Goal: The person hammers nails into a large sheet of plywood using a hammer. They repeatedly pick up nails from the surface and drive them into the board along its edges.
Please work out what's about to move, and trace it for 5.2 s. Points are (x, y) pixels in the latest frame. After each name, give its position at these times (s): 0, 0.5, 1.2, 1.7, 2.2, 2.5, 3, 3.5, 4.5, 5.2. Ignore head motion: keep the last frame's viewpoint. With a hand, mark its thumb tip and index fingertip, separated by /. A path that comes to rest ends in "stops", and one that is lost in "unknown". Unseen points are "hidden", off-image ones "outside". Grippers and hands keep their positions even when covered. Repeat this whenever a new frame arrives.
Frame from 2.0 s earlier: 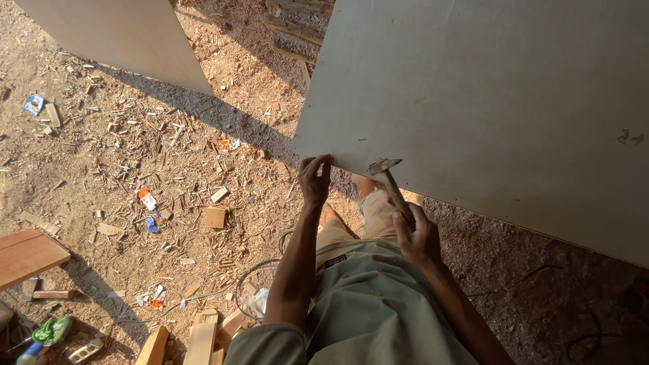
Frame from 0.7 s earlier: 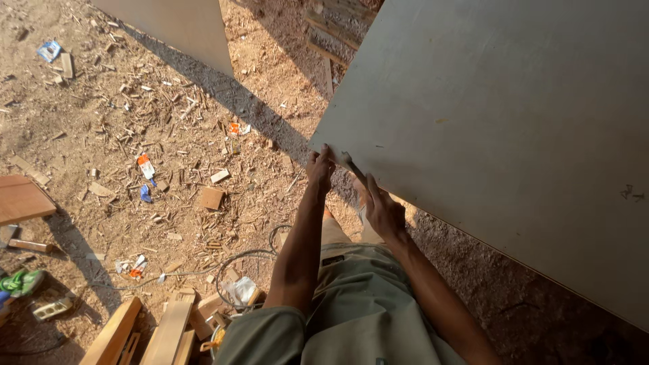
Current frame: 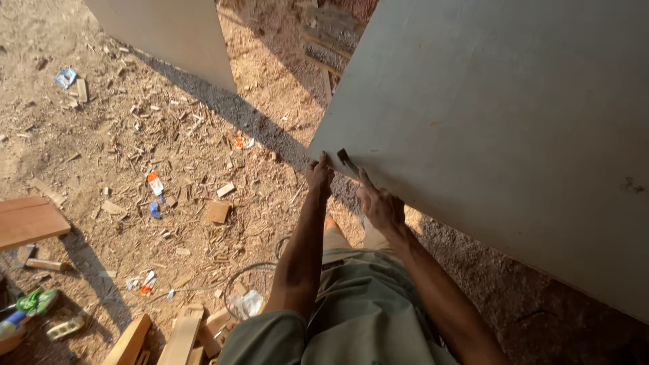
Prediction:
wooden-handled hammer: (358, 173) (357, 167) (437, 279) (448, 296) (545, 311) (576, 279) (556, 181) outside outside outside
small metal nail: (374, 151) (374, 151) hidden hidden (481, 258) (487, 254) (531, 93) outside outside outside
left hand: (322, 149)/(320, 155) (322, 148)/(317, 155) (373, 151)/(368, 145) (369, 167)/(373, 170) (462, 244)/(467, 240) (468, 243)/(469, 237) (516, 91)/(508, 87) outside outside outside
right hand: (364, 194)/(367, 168) (362, 185)/(364, 161) (427, 293)/(444, 282) (435, 311)/(451, 304) (531, 331)/(539, 320) (567, 300)/(572, 286) (554, 201)/(556, 193) outside outside outside

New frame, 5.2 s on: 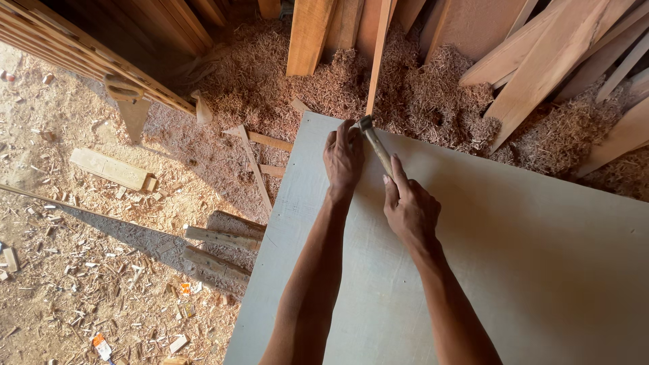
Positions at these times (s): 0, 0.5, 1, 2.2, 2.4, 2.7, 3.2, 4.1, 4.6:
wooden-handled hammer: (382, 154) (403, 154) (384, 147) (395, 158) (431, 248) outside (457, 352) outside (448, 317)
small metal nail: hidden hidden hidden hidden hidden hidden outside (391, 155) (392, 131)
left hand: (357, 132)/(354, 121) (350, 130)/(349, 100) (352, 124)/(348, 101) (363, 131)/(363, 117) (367, 137)/(367, 129) (386, 149)/(370, 128) outside (397, 165)/(399, 159) (397, 135)/(397, 131)
right hand: (388, 181)/(397, 157) (399, 178)/(413, 158) (389, 172)/(399, 148) (402, 190)/(408, 162) (433, 278)/(443, 253) outside outside outside (443, 348)/(461, 326)

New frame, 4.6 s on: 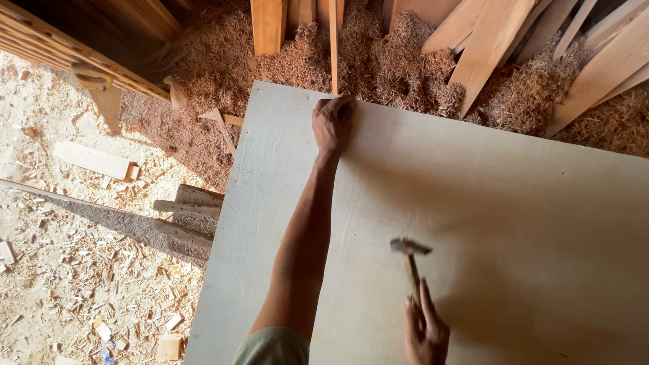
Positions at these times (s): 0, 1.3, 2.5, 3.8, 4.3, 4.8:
wooden-handled hammer: (414, 275) (386, 118) (361, 112) (378, 87) (379, 70) (377, 73)
left hand: (352, 104)/(352, 100) (339, 103)/(332, 81) (351, 113)/(341, 84) (335, 101)/(331, 78) (335, 96)/(334, 80) (334, 94)/(334, 82)
right hand: (409, 304)/(425, 282) (381, 141)/(391, 117) (360, 135)/(361, 130) (392, 88)/(402, 103) (397, 66)/(406, 70) (395, 68)/(409, 77)

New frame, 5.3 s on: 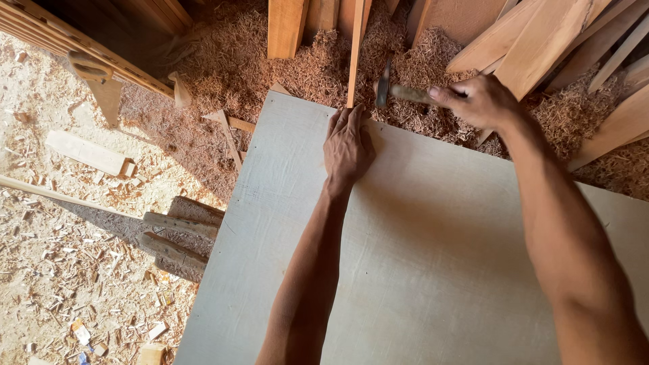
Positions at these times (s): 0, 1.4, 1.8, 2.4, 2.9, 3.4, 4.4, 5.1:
wooden-handled hammer: (411, 94) (409, 142) (399, 145) (419, 197) (449, 339) (449, 343) (445, 340) (523, 208)
small metal nail: hidden hidden hidden hidden outside outside (438, 146) (437, 139)
left hand: (360, 124)/(361, 104) (367, 127)/(372, 118) (363, 127)/(370, 115) (392, 133)/(380, 121) (419, 169)/(419, 143) outside (431, 145)/(434, 135) (440, 141)/(441, 137)
right hand: (438, 99)/(445, 105) (409, 169)/(416, 140) (411, 172)/(416, 141) (420, 225)/(430, 197) outside/(460, 349) outside/(462, 353) outside/(459, 343) (508, 240)/(537, 215)

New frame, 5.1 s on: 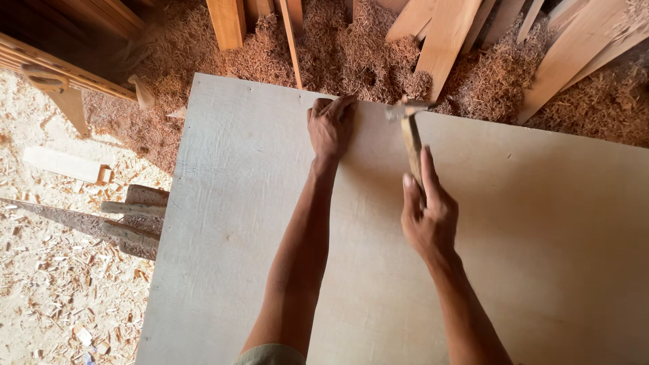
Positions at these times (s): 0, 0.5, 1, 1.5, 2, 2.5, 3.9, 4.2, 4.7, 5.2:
wooden-handled hammer: (414, 146) (375, 112) (381, 111) (371, 105) (364, 110) (459, 167) (638, 285) (642, 282) (647, 287) (645, 274)
small metal nail: outside outside outside outside outside outside outside outside (481, 358) (482, 343)
left hand: (354, 102)/(354, 98) (352, 104)/(344, 90) (336, 103)/(333, 81) (334, 99)/(334, 79) (338, 97)/(339, 86) (347, 102)/(347, 93) outside outside outside (483, 350)/(482, 345)
right hand: (406, 178)/(426, 151) (382, 144)/(390, 115) (377, 136)/(387, 109) (380, 136)/(386, 106) (377, 141)/(377, 109) (461, 197)/(471, 172) (620, 309)/outside (622, 304)/outside (623, 311)/outside (622, 298)/outside

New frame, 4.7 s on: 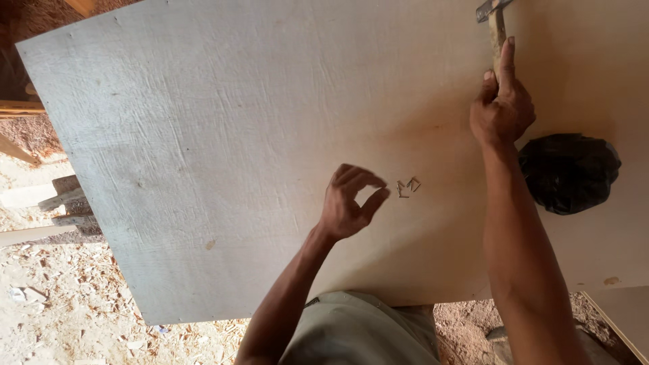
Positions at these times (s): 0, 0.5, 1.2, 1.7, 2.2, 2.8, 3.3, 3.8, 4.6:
wooden-handled hammer: (499, 39) (487, 24) (489, 29) (480, 30) outside outside outside outside outside
small metal nail: (374, 184) (377, 175) outside outside outside outside hidden hidden hidden
left hand: (386, 191)/(382, 185) (375, 180)/(374, 177) outside outside outside outside outside outside outside
right hand: (491, 77)/(513, 43) (480, 63)/(503, 28) (481, 65)/(504, 36) (470, 66)/(500, 34) (255, 26)/outside outside (231, 22)/outside (233, 15)/outside (316, 18)/outside

